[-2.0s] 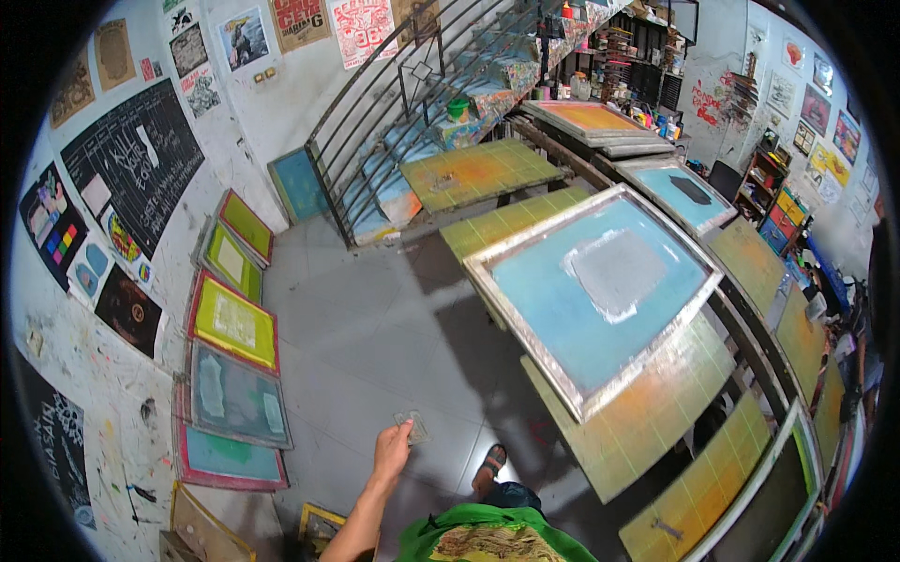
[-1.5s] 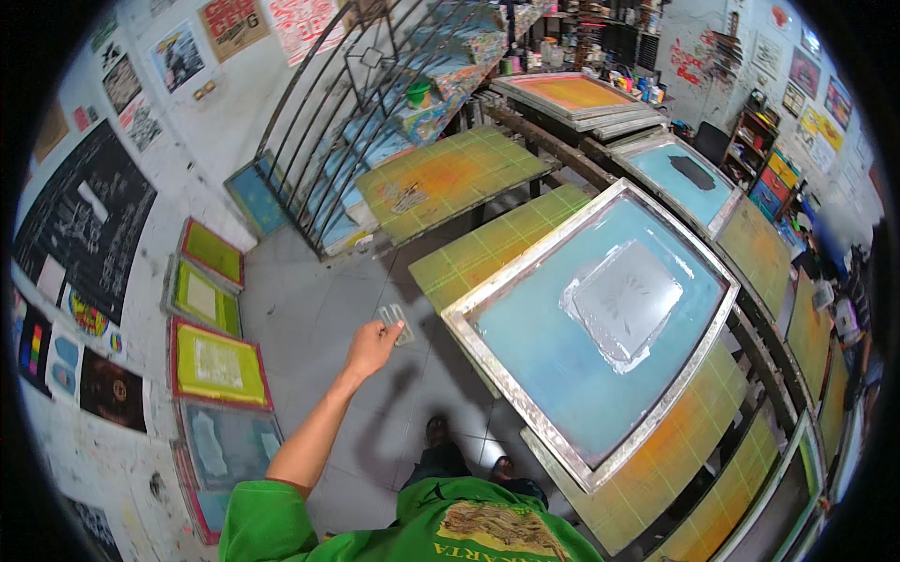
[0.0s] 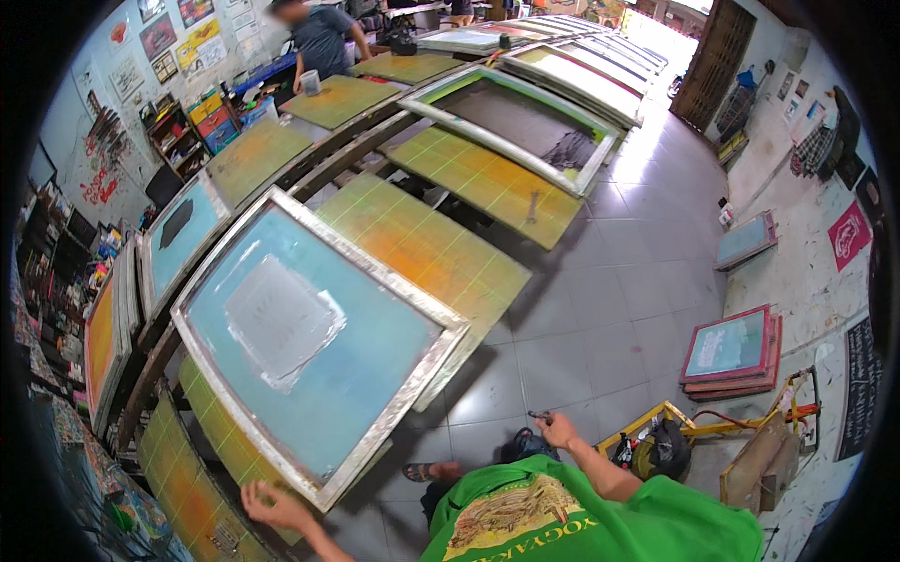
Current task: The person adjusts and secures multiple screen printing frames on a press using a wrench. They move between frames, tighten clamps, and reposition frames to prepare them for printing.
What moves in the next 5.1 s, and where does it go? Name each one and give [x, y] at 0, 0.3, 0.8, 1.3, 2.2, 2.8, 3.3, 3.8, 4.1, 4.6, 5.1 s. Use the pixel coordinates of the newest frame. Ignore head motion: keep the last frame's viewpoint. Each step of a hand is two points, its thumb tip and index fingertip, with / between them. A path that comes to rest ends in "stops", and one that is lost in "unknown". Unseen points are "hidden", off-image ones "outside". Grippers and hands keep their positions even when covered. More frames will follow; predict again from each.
black-inked screen printing frame: [513, 121] [513, 121] [513, 121] [513, 121] [523, 123] [514, 134] [483, 174] [453, 198] [455, 204] [457, 214] [457, 214]
Y-shaped socket wrench: [541, 416] [570, 390] [575, 348] [558, 246] [550, 210] [548, 202] [529, 292] [485, 333] [490, 330] [589, 280] [633, 234]
flat open-end wrench: [533, 208] [533, 208] [533, 208] [530, 217] [577, 150] [595, 123] [589, 154] [570, 169] [570, 175] [609, 178] [607, 196]
left hand: [260, 484]/[253, 483] [473, 377]/[468, 372] [562, 326]/[578, 337] [549, 232]/[562, 253] [550, 199]/[536, 204] [545, 197]/[529, 192] [516, 280]/[493, 276] [468, 323]/[449, 322] [472, 317]/[456, 320] [571, 266]/[562, 266] [620, 226]/[626, 234]
right hand: [538, 423]/[541, 421] [577, 394]/[573, 386] [587, 334]/[579, 320] [538, 216]/[530, 208] [599, 120]/[602, 123] [593, 122]/[593, 127] [586, 151]/[589, 160] [567, 168]/[570, 177] [568, 172]/[569, 175] [598, 167]/[599, 178] [611, 193]/[606, 200]

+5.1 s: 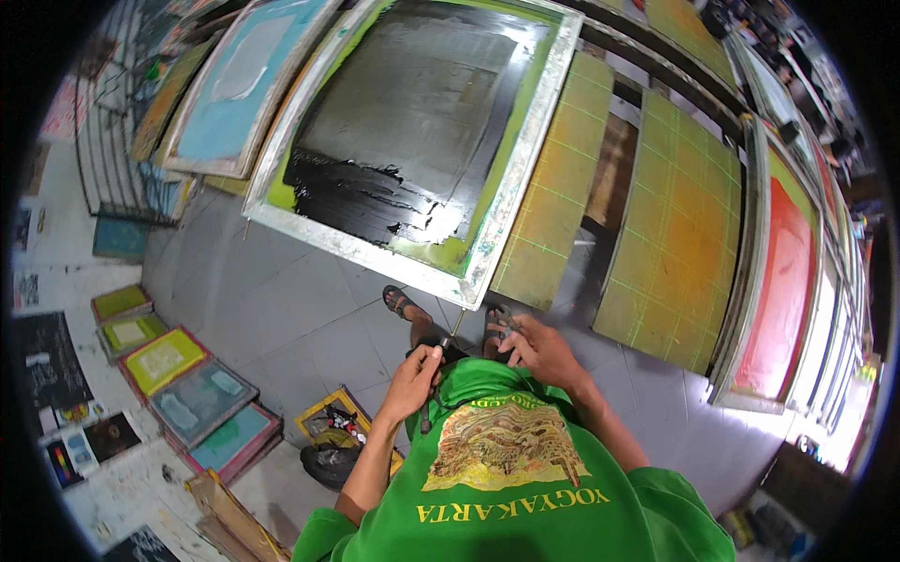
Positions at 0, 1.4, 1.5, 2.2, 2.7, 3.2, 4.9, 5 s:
Y-shaped socket wrench: [433, 377] [457, 379] [456, 379] [461, 377] [461, 377] [459, 373] [451, 380] [456, 380]
flat open-end wrench: [509, 329] [524, 329] [521, 328] [487, 312] [493, 313] [491, 315] [572, 268] [632, 279]
left hand: [437, 351]/[439, 366] [461, 333]/[459, 362] [461, 333]/[462, 362] [459, 333]/[460, 361] [461, 334]/[465, 356] [460, 334]/[468, 352] [456, 339]/[465, 354] [458, 342]/[470, 353]
right hand: [514, 335]/[507, 329] [515, 329]/[519, 325] [509, 328]/[511, 323] [491, 319]/[490, 318] [493, 315]/[492, 314] [498, 323]/[500, 321] [583, 281]/[587, 283] [638, 277]/[642, 276]

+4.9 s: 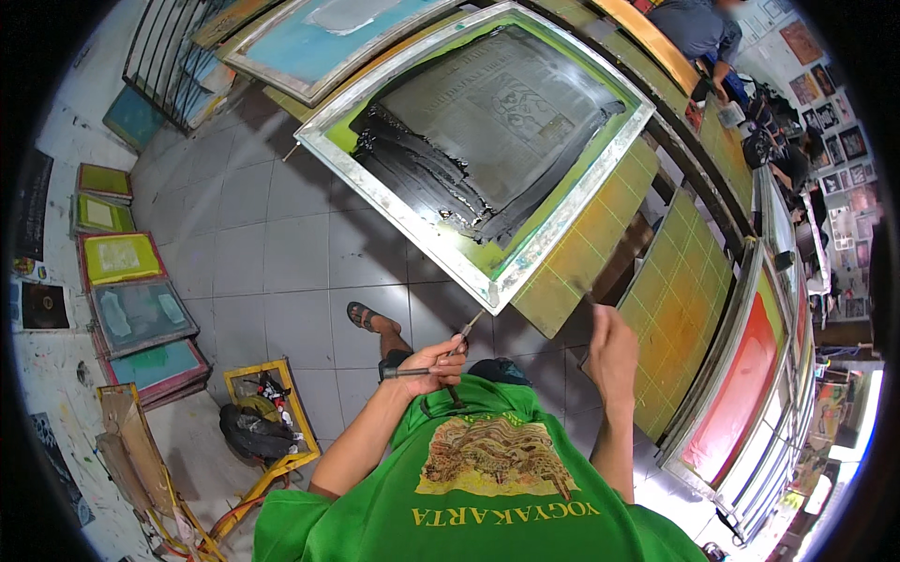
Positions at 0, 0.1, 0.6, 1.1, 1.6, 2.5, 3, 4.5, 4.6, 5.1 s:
Y-shaped socket wrench: [436, 371] [440, 372] [428, 349] [436, 351] [438, 353] [432, 354] stops
flat open-end wrench: [589, 301] [626, 331] [630, 338] stops
right hand: [597, 313]/[595, 319] [633, 330]/[634, 332] [536, 357]/[534, 356] [443, 347]/[425, 340] [442, 347]/[436, 351] [441, 347]/[433, 349] [446, 345]/[432, 343] [442, 345]/[429, 344] stops

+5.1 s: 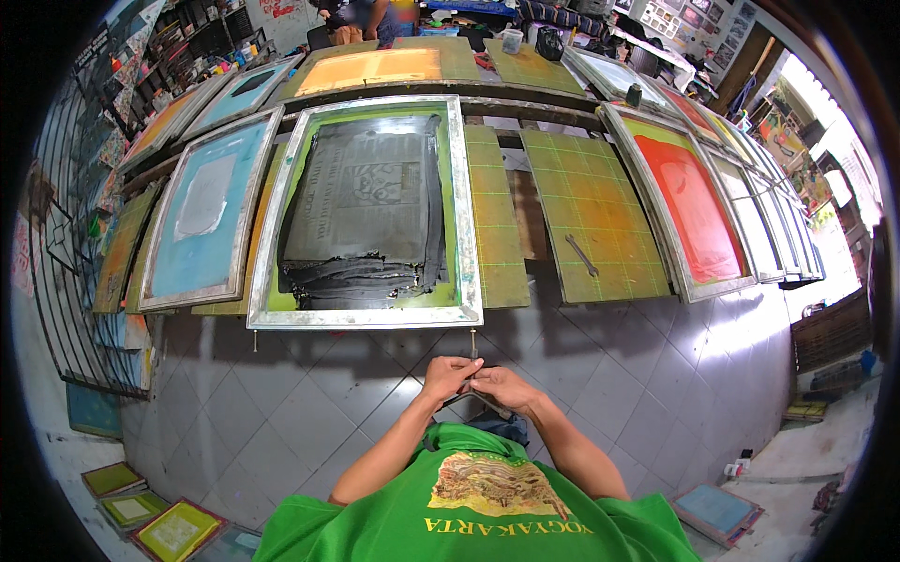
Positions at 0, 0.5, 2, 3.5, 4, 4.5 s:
Y-shaped socket wrench: [470, 392] [471, 392] [496, 401] hidden [347, 455] [342, 466]
long metal bolt: [474, 341] [476, 342] [363, 363] [123, 319] hidden hidden
left hand: [481, 362]/[477, 371] [487, 362]/[478, 372] [371, 363]/[378, 366] [125, 326]/[122, 327] [120, 308]/[118, 305] [209, 357]/[213, 359]
right hand: [470, 379]/[463, 384] [468, 386]/[469, 385] [487, 407]/[502, 407] [346, 362]/[359, 373] [339, 443]/[348, 462] [345, 462]/[347, 465]

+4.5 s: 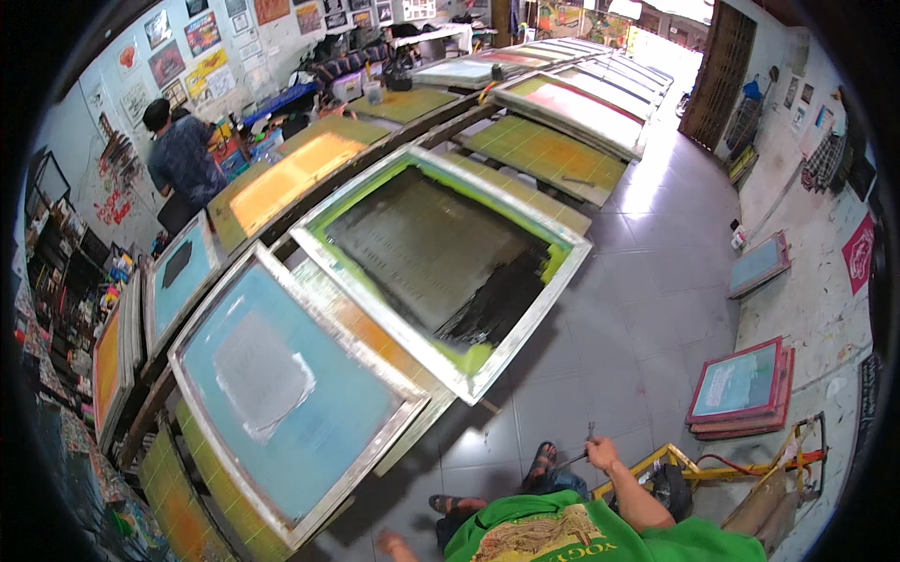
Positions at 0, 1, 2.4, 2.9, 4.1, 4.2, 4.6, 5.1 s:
Y-shaped socket wrench: [586, 450] [548, 348] [564, 437] [526, 434] [533, 429] stops
flat open-end wrench: [579, 180] [579, 180] [591, 182] [553, 330] [509, 386] [501, 391] [490, 396] [492, 389]
left hand: [383, 526]/[384, 526] [553, 340]/[553, 351] [545, 427]/[548, 430] [504, 423]/[520, 428] [497, 413]/[517, 418] [496, 413]/[515, 418] stops
right hand: [587, 442]/[586, 446] [610, 287]/[608, 285] [592, 191]/[588, 178] [554, 320]/[549, 322] [516, 383]/[512, 384] [509, 389]/[504, 390] [491, 394]/[488, 395] [496, 389]/[507, 380]

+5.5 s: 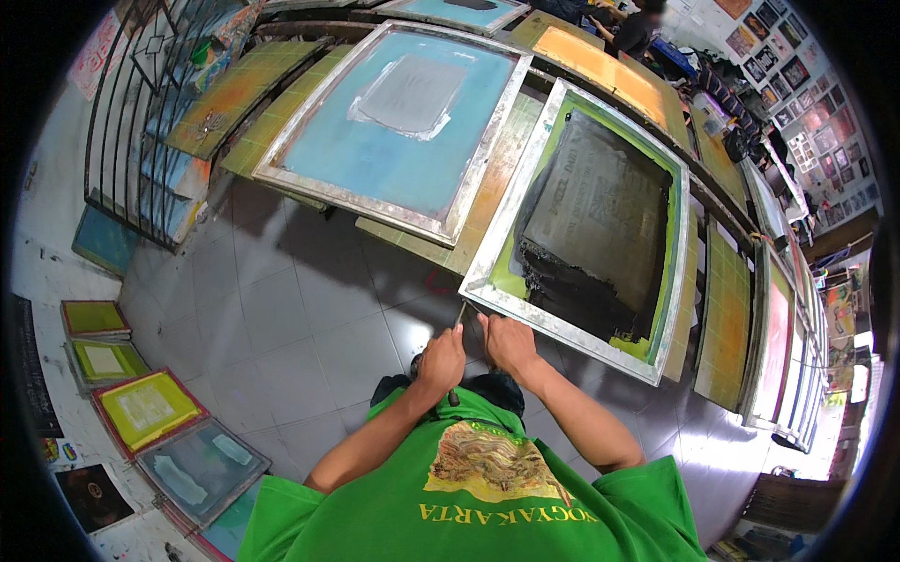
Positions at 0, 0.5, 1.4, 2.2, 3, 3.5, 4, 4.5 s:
Y-shaped socket wrench: [451, 371] [452, 374] [447, 358] [445, 369] [439, 369] [433, 360] [423, 357] [436, 368]
flat open-end wrench: [481, 313] [476, 298] [482, 343] [479, 334] [477, 334] [470, 327] [459, 333] [473, 338]
left hand: [458, 327]/[453, 343] [461, 325]/[450, 340] [460, 337]/[448, 346] [456, 336]/[453, 343] [460, 336]/[439, 343] [458, 332]/[446, 346] [446, 334]/[435, 337] [450, 332]/[454, 333]
right hand: [480, 317]/[494, 332] [484, 308]/[488, 310] [449, 376]/[471, 375] [452, 354]/[469, 359] [449, 354]/[465, 358] [433, 348]/[441, 346] [424, 348]/[428, 354] [440, 353]/[453, 351]

